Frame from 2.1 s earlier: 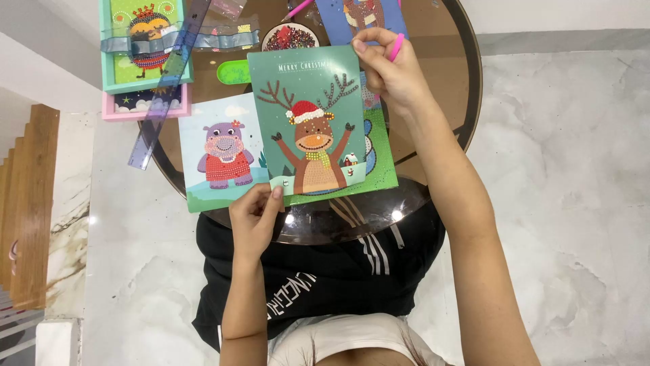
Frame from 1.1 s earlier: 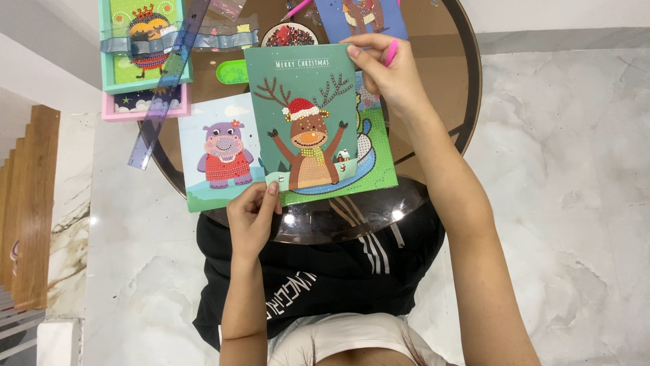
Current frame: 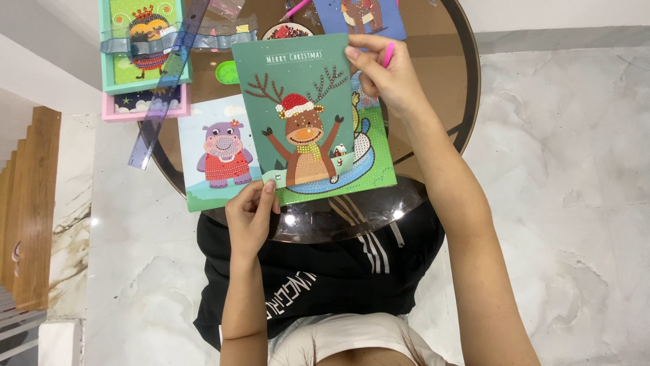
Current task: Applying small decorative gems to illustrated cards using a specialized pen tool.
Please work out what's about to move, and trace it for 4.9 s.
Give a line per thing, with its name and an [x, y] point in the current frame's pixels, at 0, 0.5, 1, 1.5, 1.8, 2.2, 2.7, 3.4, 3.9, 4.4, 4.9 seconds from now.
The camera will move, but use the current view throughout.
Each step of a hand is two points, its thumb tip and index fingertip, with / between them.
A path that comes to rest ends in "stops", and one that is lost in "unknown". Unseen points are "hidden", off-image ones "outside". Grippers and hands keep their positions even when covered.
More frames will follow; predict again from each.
pink gem applicator pen: [388, 55] [384, 61] [386, 60] [377, 68] [374, 73] [375, 75] [374, 73] [372, 72] [367, 76] [367, 75] [374, 73]
left hand: [272, 185]/[279, 192] [274, 185]/[280, 192] [276, 188]/[280, 183] [271, 187]/[275, 177] [266, 186]/[272, 174] [269, 188]/[275, 177] [275, 188]/[277, 176] [281, 191]/[285, 182] [280, 182]/[285, 172] [276, 185]/[281, 172] [273, 187]/[279, 177]
right hand: [351, 54]/[343, 40] [345, 60]/[341, 52] [348, 59]/[344, 53] [344, 63]/[341, 79] [340, 77]/[333, 83] [340, 82]/[339, 89] [343, 75]/[343, 91] [336, 82]/[330, 62] [331, 92]/[333, 44] [330, 92]/[330, 42] [341, 74]/[332, 49]

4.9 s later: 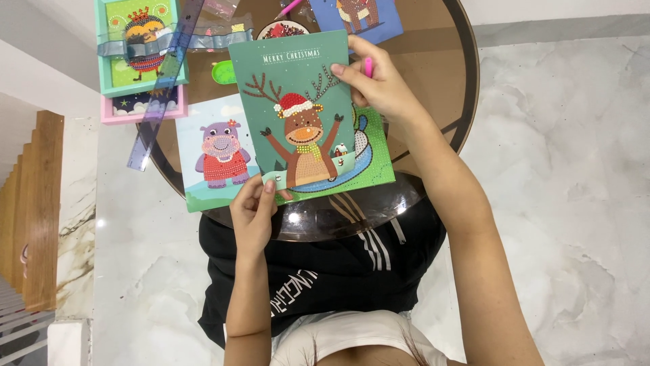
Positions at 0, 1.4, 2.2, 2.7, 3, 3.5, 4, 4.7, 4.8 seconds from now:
green reindeer Merry Christmas card: [299, 111] [295, 112] [170, 113] [151, 130] [164, 126] stops
pink gem applicator pen: [368, 67] [368, 71] [420, 41] [395, 23] outside [329, 26] [325, 31] [321, 36] [322, 36]
left hand: [270, 184]/[276, 174] [267, 182]/[272, 169] [216, 197]/[215, 195] [218, 207]/[197, 191] [223, 202]/[204, 189] [222, 209]/[202, 193] stops
right hand: [335, 69]/[326, 44] [333, 78]/[328, 59] [418, 12]/[399, 33] [409, 3]/[380, 22] outside [321, 25]/[316, 26] [317, 33]/[314, 34] [313, 40]/[309, 39] [314, 41]/[308, 40]

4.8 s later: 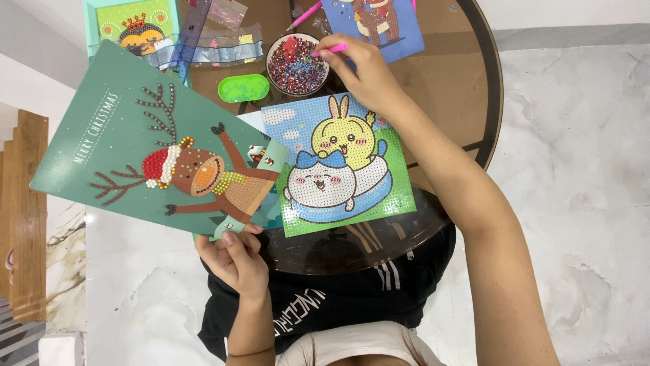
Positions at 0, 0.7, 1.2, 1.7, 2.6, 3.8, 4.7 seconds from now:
pink gem applicator pen: [331, 50] [333, 50] [335, 48] [336, 48] [336, 45] [335, 46] [349, 34]
right hand: [323, 55]/[317, 54] [324, 56]/[322, 54] [325, 52]/[323, 54] [327, 52]/[325, 52] [327, 49]/[325, 52] [329, 52]/[326, 53] [336, 36]/[337, 36]

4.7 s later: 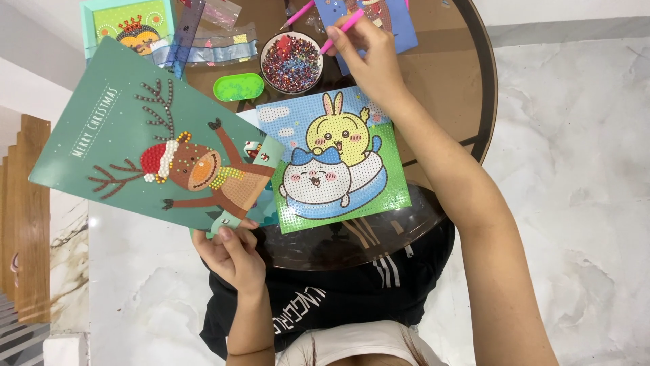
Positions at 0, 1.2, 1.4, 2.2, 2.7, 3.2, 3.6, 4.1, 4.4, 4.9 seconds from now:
green reindeer Merry Christmas card: [154, 142] [221, 130] [235, 129] [267, 137] [268, 137] [269, 138] [270, 138] [259, 131] [247, 129] [395, 106]
pink gem applicator pen: [341, 32] [352, 104] [327, 132] [314, 187] [314, 187] [314, 187] [313, 189] [373, 105] [338, 109] [465, 122]
left hand: [221, 230]/[203, 212] [239, 221]/[231, 203] [242, 221]/[237, 196] [260, 223]/[256, 198] [260, 224]/[257, 198] [261, 224]/[259, 197] [264, 224]/[260, 199] [253, 220]/[247, 194] [247, 222]/[241, 196] [225, 217]/[198, 199]
right hand: [329, 34]/[330, 34] [351, 103]/[343, 107] [330, 134]/[316, 141] [317, 193]/[301, 193] [316, 192]/[300, 191] [316, 192]/[300, 191] [315, 194]/[299, 191] [368, 130]/[353, 129] [320, 152]/[336, 133] [443, 131]/[469, 136]

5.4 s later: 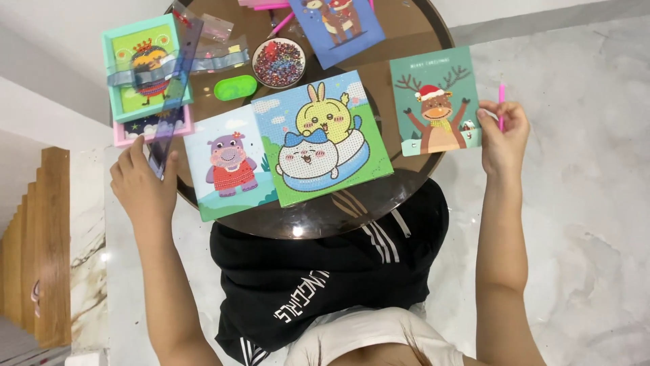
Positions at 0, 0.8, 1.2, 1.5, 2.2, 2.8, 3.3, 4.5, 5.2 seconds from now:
green reindeer Merry Christmas card: [436, 101] [420, 104] stops
pink gem applicator pen: [501, 106] [534, 119] [488, 141] [464, 132] [442, 122] [435, 113] [436, 111] [425, 109] [445, 107]
translucent blue-purple ruler: [175, 97] [203, 82] [438, 148] [433, 146] [417, 140] [418, 137] [413, 137] [411, 134] [419, 138]
left hand: [175, 155]/[141, 140] [202, 187]/[184, 152] [390, 208]/[393, 185] [395, 212]/[403, 190] [401, 219]/[408, 195] [396, 213]/[413, 187] [383, 218]/[408, 188] [386, 216]/[406, 190] [403, 225]/[408, 193]
right hand: [483, 113]/[498, 113] [502, 123]/[526, 112] [467, 147]/[473, 150] [433, 145]/[452, 144] [423, 144]/[436, 141] [424, 141]/[433, 140] [418, 139]/[428, 135] [415, 140]/[423, 137] [426, 134]/[435, 135]

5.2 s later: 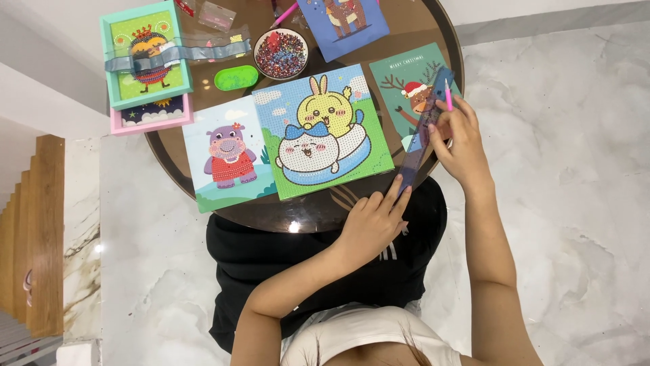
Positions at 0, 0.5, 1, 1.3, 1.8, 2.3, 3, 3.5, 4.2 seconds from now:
pink gem applicator pen: [449, 100] [460, 109] [486, 123] [451, 145] [327, 71] [355, 39] [365, 23] [358, 33] [358, 25]
translucent blue-purple ruler: [422, 130] [427, 131] [441, 150] [417, 164] [276, 146] [255, 91] [269, 55] [282, 84] [293, 73]
left hand: [405, 219]/[412, 186] [407, 213]/[413, 182] [401, 236]/[407, 205] [315, 260]/[337, 227] [186, 209]/[198, 191] [194, 140]/[173, 120] [231, 40]/[195, 56] [311, 90]/[291, 60] [297, 85]/[281, 62]
right hand: [430, 127]/[439, 128] [433, 124]/[446, 122] [445, 154]/[463, 117] [392, 153]/[416, 138] [316, 116]/[334, 94] [331, 76]/[335, 58] [352, 65]/[339, 42] [346, 72]/[338, 53] [338, 78]/[356, 13]

